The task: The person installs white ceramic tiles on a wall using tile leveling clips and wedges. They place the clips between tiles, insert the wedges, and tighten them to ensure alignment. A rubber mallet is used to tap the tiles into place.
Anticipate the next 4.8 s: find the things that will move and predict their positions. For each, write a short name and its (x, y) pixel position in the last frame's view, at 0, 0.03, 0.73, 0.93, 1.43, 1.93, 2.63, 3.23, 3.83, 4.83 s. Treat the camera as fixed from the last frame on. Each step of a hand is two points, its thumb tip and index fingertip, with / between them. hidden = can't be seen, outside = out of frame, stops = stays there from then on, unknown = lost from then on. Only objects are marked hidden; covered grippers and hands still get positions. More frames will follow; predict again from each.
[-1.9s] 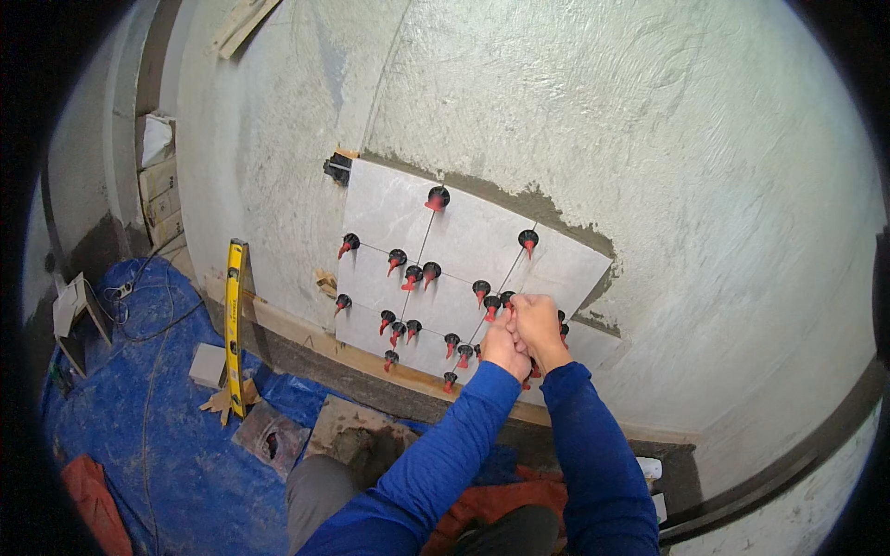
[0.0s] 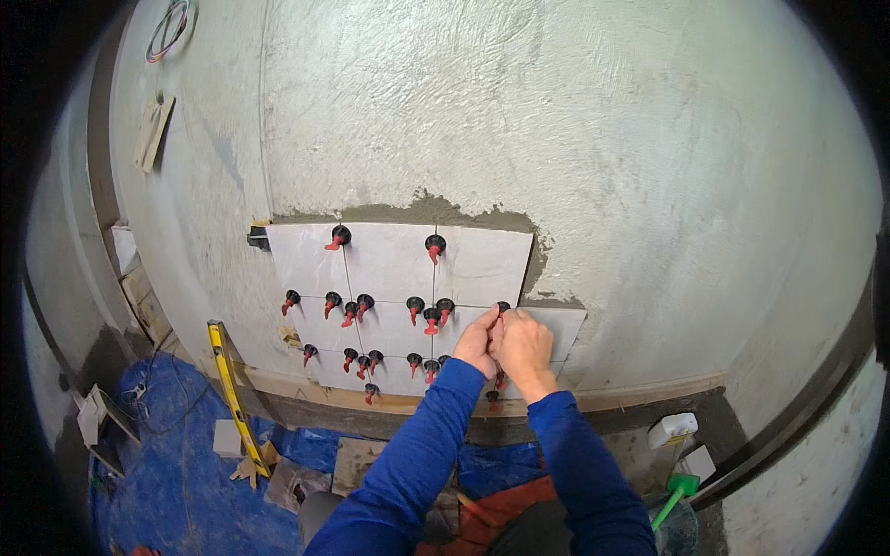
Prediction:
left hand: (493, 305)/(501, 317) (492, 304)/(503, 315) (497, 294)/(512, 306) (470, 329)/(484, 345) (323, 408)/(328, 413) (369, 453)/(368, 458) (386, 471)/(380, 469) outside/(403, 554) (379, 474)/(371, 475) (431, 429)/(422, 427)
right hand: (500, 322)/(506, 325) (501, 322)/(506, 325) (500, 317)/(505, 321) (500, 341)/(517, 340) (655, 542)/(669, 535) (624, 539)/(629, 533) outside outside/(649, 550) (570, 502)/(570, 499) (493, 334)/(496, 327)

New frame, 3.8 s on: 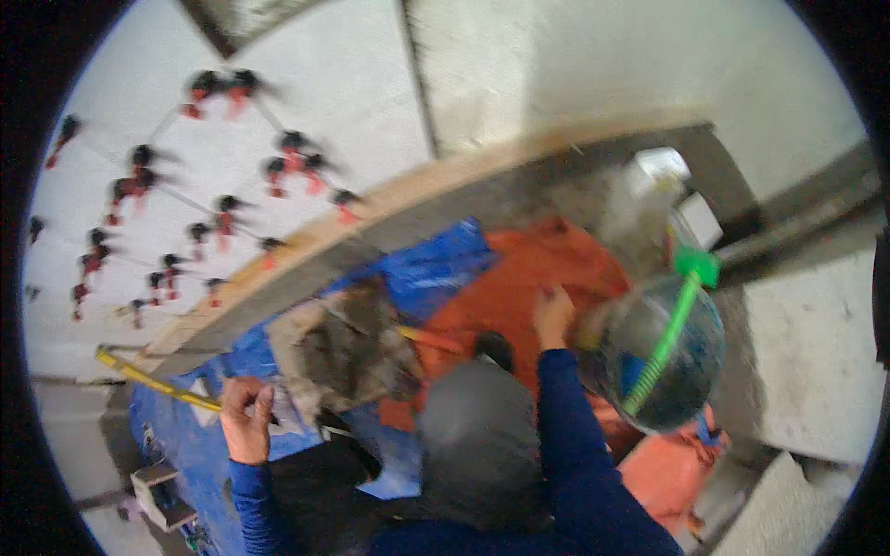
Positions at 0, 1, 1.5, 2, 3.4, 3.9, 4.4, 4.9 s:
small thin scraper piece: hidden hidden (157, 140) (151, 143) (149, 148) (161, 142) (125, 120) (184, 130)
left hand: (272, 394)/(267, 400) (273, 313)/(268, 313) (237, 326)/(233, 323) (231, 330)/(227, 328) (228, 329)/(224, 327) (229, 330)/(225, 329) (231, 330)/(227, 329) (243, 337)/(237, 332)
right hand: (548, 295)/(548, 290) (173, 160)/(180, 140) (150, 129)/(157, 117) (146, 136)/(154, 127) (143, 140)/(150, 133) (156, 133)/(161, 124) (121, 116)/(131, 100) (190, 133)/(198, 121)

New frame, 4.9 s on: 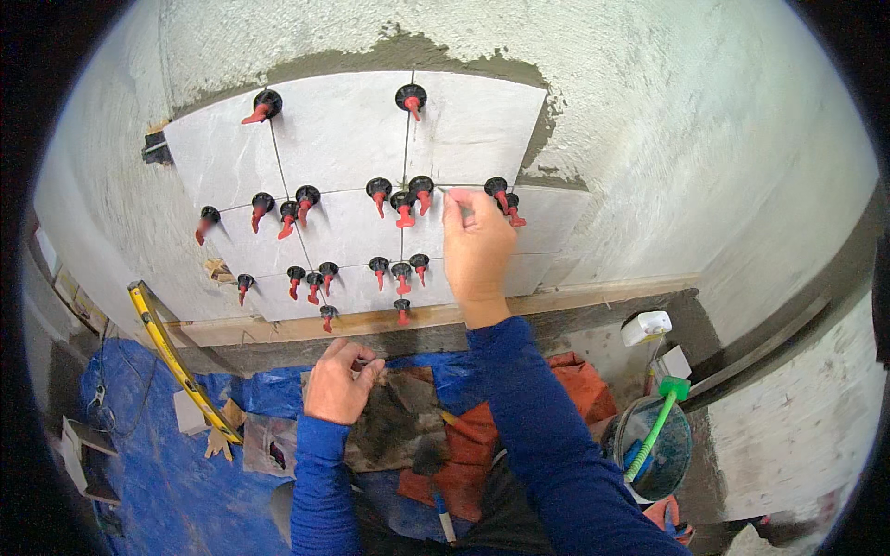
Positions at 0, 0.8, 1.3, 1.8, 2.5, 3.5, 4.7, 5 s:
small thin scraper piece: (441, 190) (484, 197) (481, 194) (468, 191) (448, 214) (460, 203) hidden hidden
left hand: (377, 366)/(366, 360) (375, 365)/(365, 358) (372, 367)/(362, 359) (368, 368)/(357, 362) (369, 368)/(359, 363) (371, 366)/(359, 361) (335, 380)/(326, 373) (299, 400)/(292, 394)
right hand: (448, 198)/(455, 194) (479, 208)/(484, 206) (482, 202)/(485, 199) (473, 196)/(476, 196) (460, 220)/(457, 220) (465, 210)/(467, 207) (633, 384)/(635, 379) (647, 444)/(648, 445)

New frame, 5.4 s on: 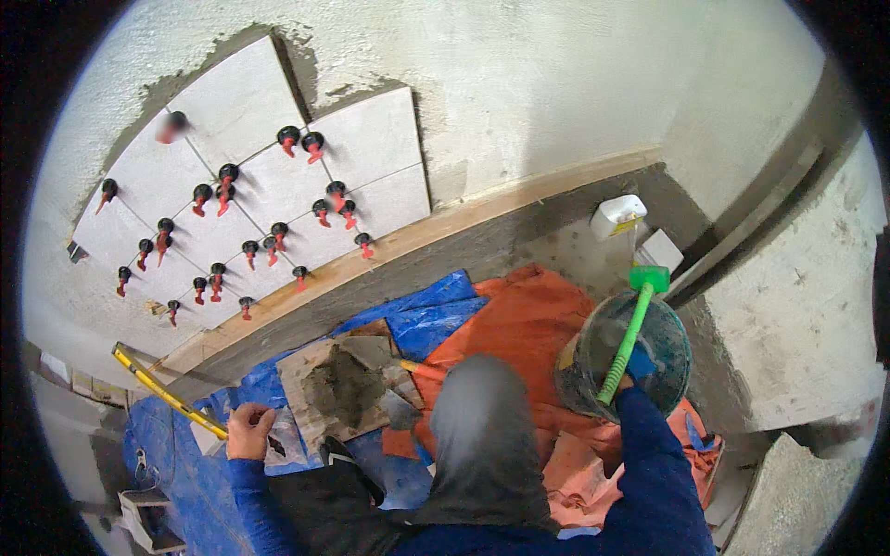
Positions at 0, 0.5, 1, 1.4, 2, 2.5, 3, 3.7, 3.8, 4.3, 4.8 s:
blue sponge: (638, 361) (638, 361) (638, 361) (638, 361) hidden hidden hidden hidden hidden (293, 160) (207, 184)
left hand: (268, 415)/(263, 413) (287, 410)/(282, 409) (286, 407)/(280, 404) (281, 412)/(274, 408) (297, 409)/(289, 406) (317, 400)/(309, 396) (302, 360)/(297, 358) (321, 380)/(313, 373) (311, 369)/(305, 362) (295, 342)/(287, 340) (276, 349)/(270, 346)
right hand: (602, 378)/(605, 376) (613, 378)/(619, 375) (608, 329)/(609, 332) (643, 314)/(638, 315) (604, 358)/(613, 352) (620, 355)/(631, 354) (653, 346)/(649, 338) (677, 339)/(679, 340) (689, 338)/(693, 338) (297, 170)/(280, 121) (226, 171)/(222, 167)

